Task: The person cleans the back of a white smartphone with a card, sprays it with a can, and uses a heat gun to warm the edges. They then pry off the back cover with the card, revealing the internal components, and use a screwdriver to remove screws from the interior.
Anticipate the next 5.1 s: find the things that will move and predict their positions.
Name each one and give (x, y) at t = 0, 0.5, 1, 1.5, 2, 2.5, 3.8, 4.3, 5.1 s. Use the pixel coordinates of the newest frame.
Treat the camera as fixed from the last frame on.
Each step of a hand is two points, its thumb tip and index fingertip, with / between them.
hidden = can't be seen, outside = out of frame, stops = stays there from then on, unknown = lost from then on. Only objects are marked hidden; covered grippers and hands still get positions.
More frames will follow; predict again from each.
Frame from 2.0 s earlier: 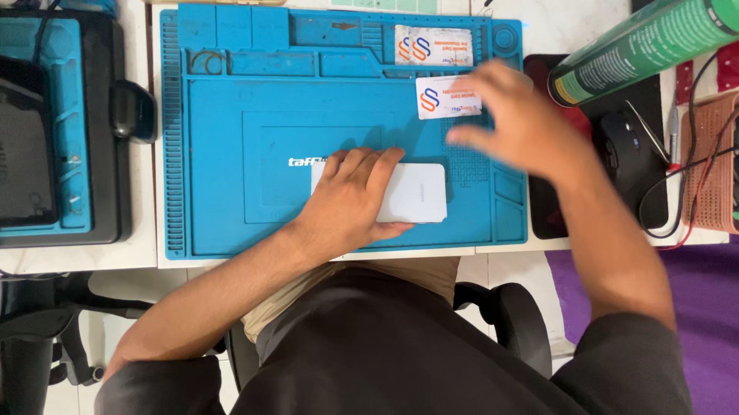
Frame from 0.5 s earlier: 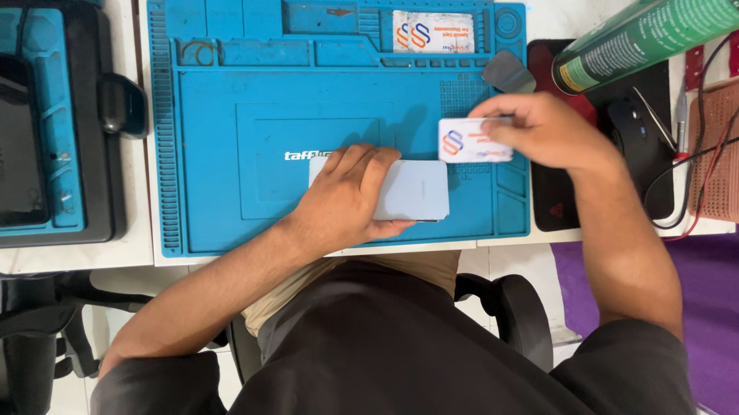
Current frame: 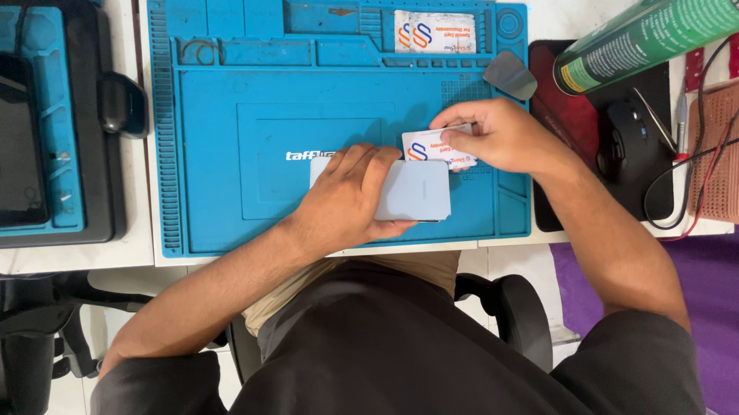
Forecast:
white smartphone: (382, 190) (382, 190) (376, 190) (377, 187) (373, 143) (352, 152) (320, 149) (324, 150) (326, 152)
white plastic pry card with logo: (439, 149) (436, 145) (433, 147) (441, 145) (459, 163) (432, 186) (409, 171) (413, 173) (417, 179)
green spray can: (649, 41) (649, 41) (649, 41) (649, 41) (649, 41) (649, 41) (480, 265) (487, 270) (495, 277)
left hand: (410, 226)/(395, 151) (408, 225)/(397, 151) (386, 231)/(357, 154) (383, 226)/(364, 150) (355, 208)/(307, 117) (352, 236)/(329, 111) (327, 223)/(297, 109) (325, 224)/(298, 108) (326, 230)/(301, 109)
right hand: (446, 141)/(433, 133) (441, 134)/(431, 120) (432, 143)/(431, 138) (441, 149)/(434, 131) (452, 174)/(446, 147) (429, 193)/(425, 152) (466, 237)/(460, 167) (473, 239)/(464, 170) (482, 246)/(471, 176)

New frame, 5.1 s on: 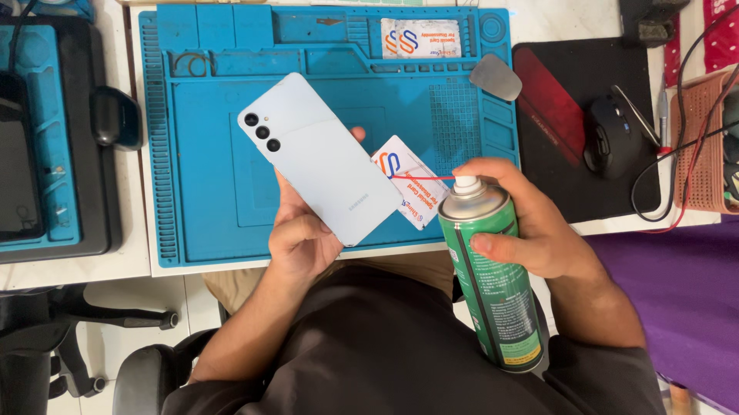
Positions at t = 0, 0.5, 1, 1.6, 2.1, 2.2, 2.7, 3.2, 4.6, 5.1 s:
white smartphone: (320, 158) (319, 158) (332, 165) (352, 169) (353, 172) (353, 171) (354, 171) (364, 156) (369, 161) (369, 161)
white plastic pry card with logo: (410, 181) (410, 180) (420, 197) (435, 200) (428, 205) (427, 204) (425, 202) (436, 182) (422, 142) (419, 142)
green spray can: (491, 274) (489, 270) (641, 62) (632, 58) stops
left hand: (322, 234)/(294, 116) (322, 235)/(296, 118) (325, 238)/(315, 124) (365, 241)/(348, 137) (357, 242)/(348, 163) (361, 239)/(352, 158) (363, 239)/(351, 158) (338, 231)/(331, 127) (307, 103)/(327, 128) (308, 103)/(327, 128)
right hand: (477, 244)/(463, 176) (479, 244)/(468, 173) (674, 49)/(715, 15) (418, 175)/(407, 186) (416, 180)/(402, 191) (415, 180)/(402, 192) (412, 176)/(401, 190) (419, 166)/(419, 175) (406, 136)/(412, 143) (401, 136)/(405, 143)

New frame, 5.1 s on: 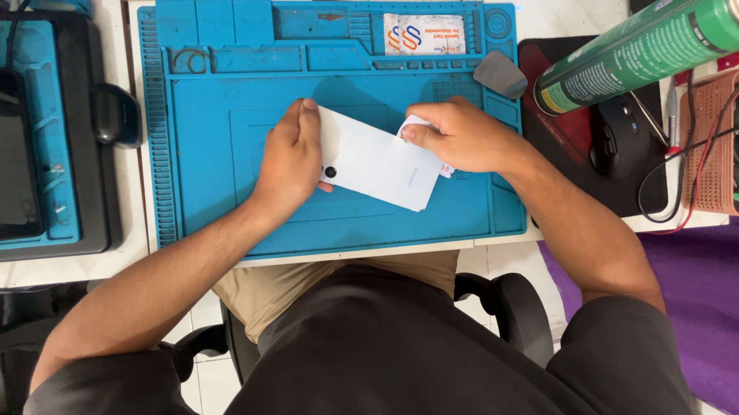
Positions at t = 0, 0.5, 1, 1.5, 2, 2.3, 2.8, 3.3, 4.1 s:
white plastic pry card with logo: (421, 141) (418, 139) (413, 134) (407, 126) (403, 123) (399, 121) (394, 119) stops
right hand: (403, 134)/(407, 142) (401, 133)/(404, 139) (397, 132)/(403, 141) (395, 131)/(399, 137) (392, 130)/(402, 136) (388, 128)/(395, 134) (383, 127)/(390, 134) (379, 125)/(386, 132) (380, 130)/(384, 136)

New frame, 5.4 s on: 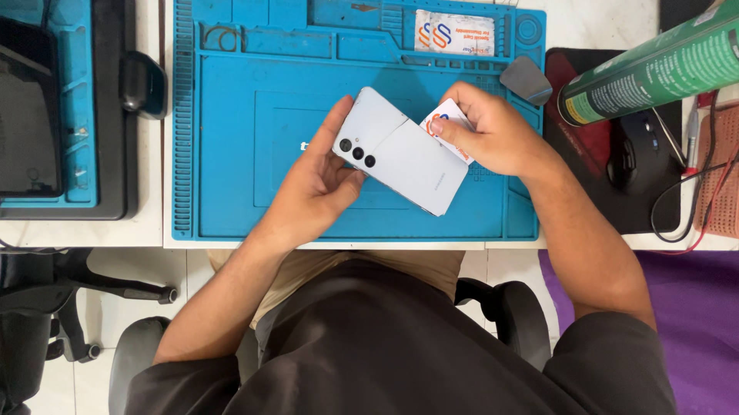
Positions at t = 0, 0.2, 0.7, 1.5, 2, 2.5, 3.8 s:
white smartphone: (400, 151) (399, 150) (400, 151) (367, 136) (364, 129) (368, 154) (400, 164)
white plastic pry card with logo: (449, 130) (449, 130) (448, 130) (430, 147) (428, 144) (468, 119) (490, 113)
left hand: (359, 181)/(347, 99) (360, 181)/(347, 99) (362, 175)/(349, 100) (318, 98)/(317, 74) (327, 80)/(342, 46) (315, 146)/(317, 74) (344, 201)/(339, 123)
right hand: (434, 128)/(438, 123) (433, 128)/(436, 124) (432, 128)/(436, 125) (414, 136)/(418, 131) (414, 128)/(420, 126) (450, 108)/(450, 92) (423, 202)/(416, 134)

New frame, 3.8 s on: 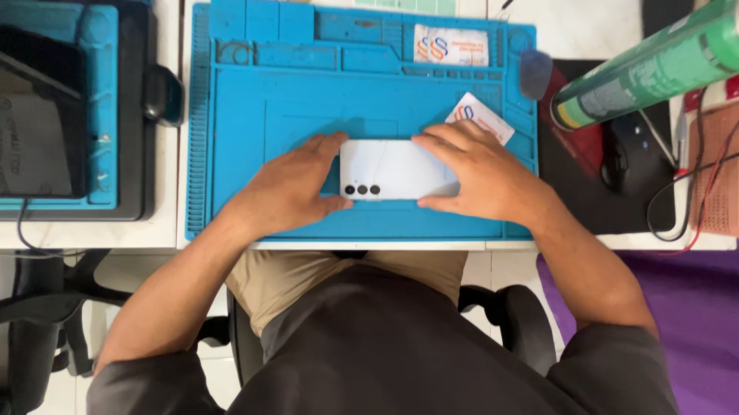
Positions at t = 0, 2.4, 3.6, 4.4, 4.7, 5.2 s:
white smartphone: (402, 169) (394, 157) stops
black and teal heat gun: hidden (197, 12) (283, 45) (352, 47) (297, 49) (314, 50)
left hand: (348, 206)/(343, 132) outside/(127, 24) outside (397, 1)/(374, 24) outside/(331, 19) outside/(346, 15)
right hand: (424, 206)/(416, 141) (430, 194)/(419, 130) (427, 193)/(419, 129) (427, 193)/(418, 129) (425, 191)/(419, 127) (381, 198)/(394, 118)

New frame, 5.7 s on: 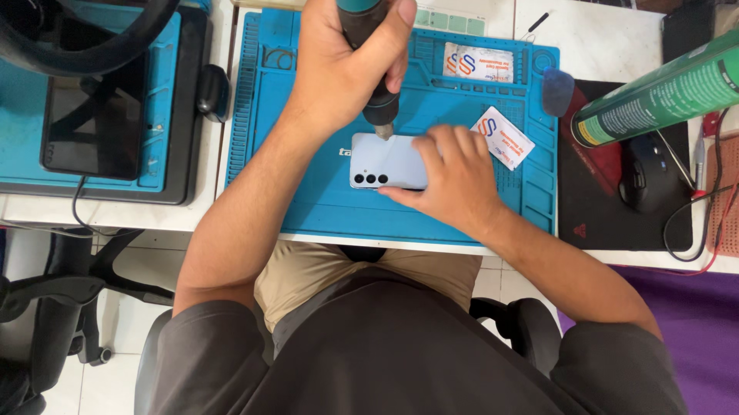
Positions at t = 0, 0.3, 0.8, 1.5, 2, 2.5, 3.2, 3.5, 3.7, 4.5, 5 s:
black and teal heat gun: (371, 58) (348, 58) (375, 58) (334, 55) (390, 58) (358, 57) (383, 57) (395, 61) (383, 59) (352, 55) (394, 57)
left hand: (410, 5)/(402, 29) (385, 4)/(380, 27) (412, 2)/(409, 21) outside/(368, 25) (433, 15)/(417, 41) (403, 8)/(389, 40) (428, 6)/(415, 40) (441, 17)/(421, 50) (428, 14)/(407, 53) (395, 0)/(391, 24) (441, 14)/(422, 48)
right hand: (388, 192)/(418, 148) (385, 191)/(395, 180) (392, 191)/(383, 184) stops

